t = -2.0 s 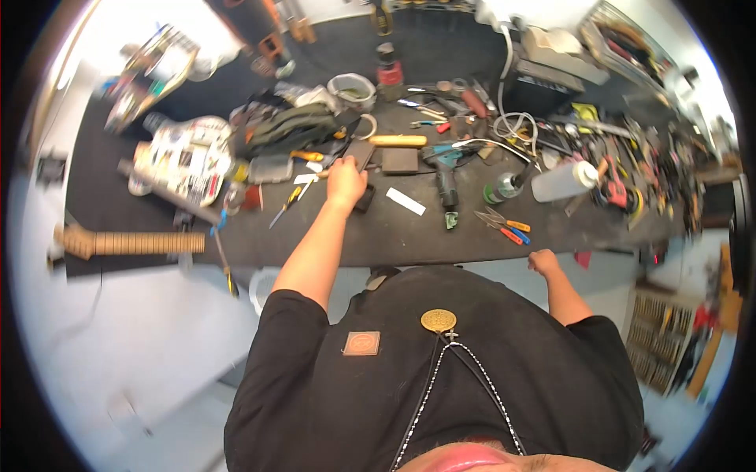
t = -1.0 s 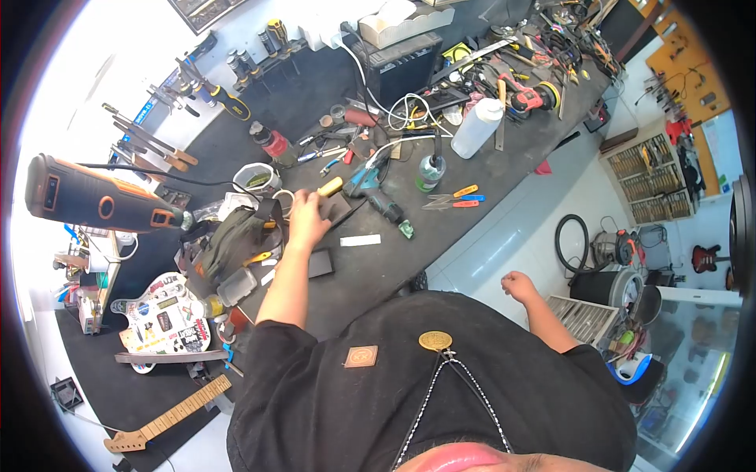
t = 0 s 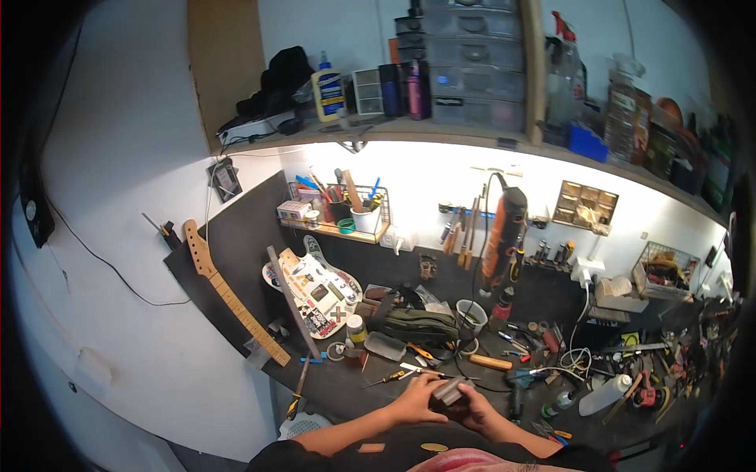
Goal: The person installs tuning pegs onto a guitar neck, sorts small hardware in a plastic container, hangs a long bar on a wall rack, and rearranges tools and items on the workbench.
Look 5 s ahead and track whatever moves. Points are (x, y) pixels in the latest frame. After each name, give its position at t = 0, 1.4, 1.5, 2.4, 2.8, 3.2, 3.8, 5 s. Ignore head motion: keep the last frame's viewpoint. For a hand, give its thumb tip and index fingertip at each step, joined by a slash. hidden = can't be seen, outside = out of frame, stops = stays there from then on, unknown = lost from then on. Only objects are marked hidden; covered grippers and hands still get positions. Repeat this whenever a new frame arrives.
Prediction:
olive green pouch bag: (416, 323) (416, 323) (416, 323) (436, 329) (436, 317) (440, 326) (480, 411) (521, 384)

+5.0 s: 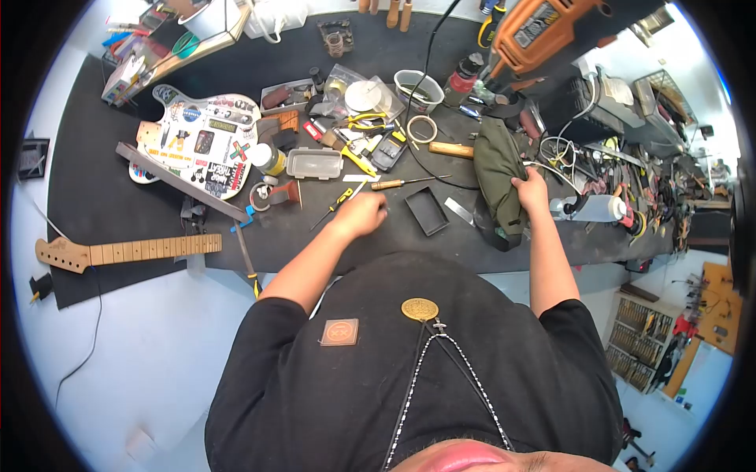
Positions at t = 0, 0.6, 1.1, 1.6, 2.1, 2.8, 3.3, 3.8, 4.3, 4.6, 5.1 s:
olive green pouch bag: (500, 177) (485, 183) (482, 181) (468, 168) (475, 190) stops
white masking tape roll: hidden hidden (343, 129) (332, 247) (316, 312) (280, 235) (322, 163) (324, 163) (336, 159) (284, 180) hidden
clear rectangular plastic container: (314, 163) (314, 163) (314, 163) (314, 163) (314, 163) (314, 163) (314, 163) (322, 165) (333, 161) (284, 187) hidden
left hand: (383, 214)/(381, 206) (358, 142)/(355, 141) (341, 138)/(342, 138) (338, 254)/(331, 249) (324, 321)/(321, 322) (283, 253)/(280, 249) (315, 161)/(311, 149) (317, 173)/(324, 145) (332, 186)/(322, 148) (283, 224)/(271, 169) unknown
right hand: (513, 178)/(524, 166) (488, 211)/(496, 192) (481, 212)/(491, 192) (449, 207)/(455, 177) (407, 268)/(407, 259) (407, 263)/(406, 255) (411, 262)/(407, 259) (410, 242)/(409, 240) (405, 212)/(404, 210) (404, 204)/(403, 203) (403, 200)/(403, 198)

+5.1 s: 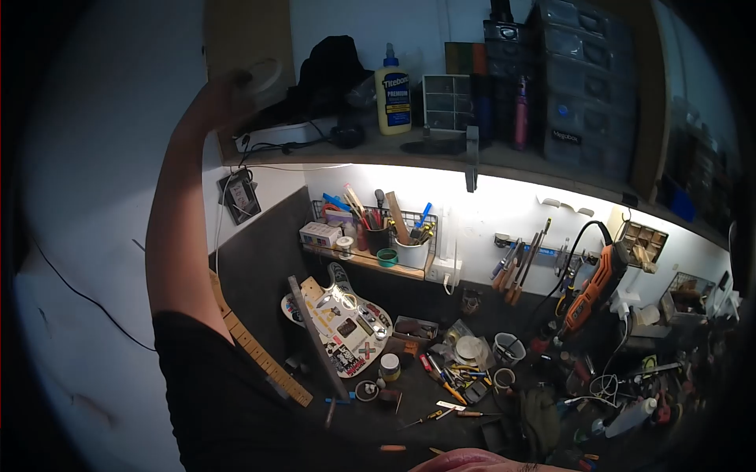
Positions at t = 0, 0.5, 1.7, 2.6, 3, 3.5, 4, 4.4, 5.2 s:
clear rectangular plastic container: (254, 87) (281, 97) hidden hidden hidden hidden hidden hidden hidden
orange guitar neck rest: (391, 396) (391, 396) (392, 396) (381, 415) stops
left hand: (249, 103)/(247, 78) (271, 101)/(279, 93) (395, 406)/(388, 393) (373, 453)/(375, 431) (365, 458)/(375, 432) (379, 469)/(376, 434) unknown
right hand: (477, 426)/(476, 425) (479, 429)/(479, 429) (466, 470)/(471, 467) (465, 468)/(468, 467) (519, 353)/(522, 351) (512, 350)/(516, 348) stops

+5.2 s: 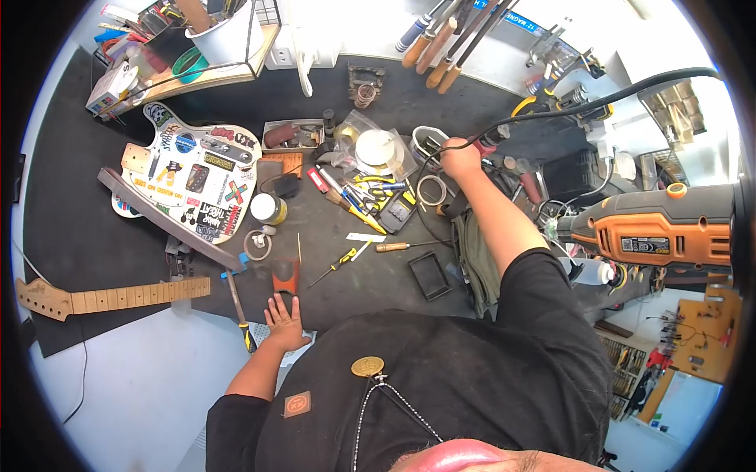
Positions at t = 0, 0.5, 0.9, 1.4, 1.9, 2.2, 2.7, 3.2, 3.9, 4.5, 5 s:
right hand: (446, 153)/(445, 153) (440, 151)/(441, 151) (440, 150)/(440, 150) (437, 153)/(438, 152) (443, 158)/(440, 158) (442, 152)/(440, 151) (443, 151)/(440, 151) (456, 175)/(464, 163) (383, 320)/(389, 311) (372, 326)/(386, 301) (373, 323)/(383, 303)

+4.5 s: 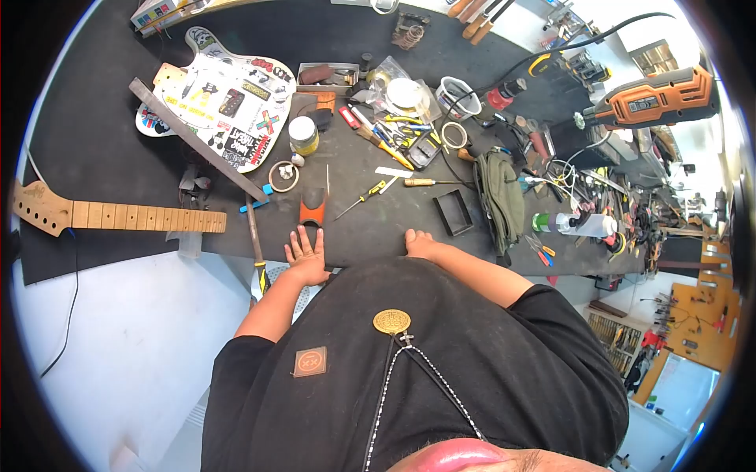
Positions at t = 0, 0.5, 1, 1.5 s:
right hand: (397, 261)/(410, 239) (398, 260)/(406, 241) (401, 261)/(405, 241) (389, 166)/(395, 157)

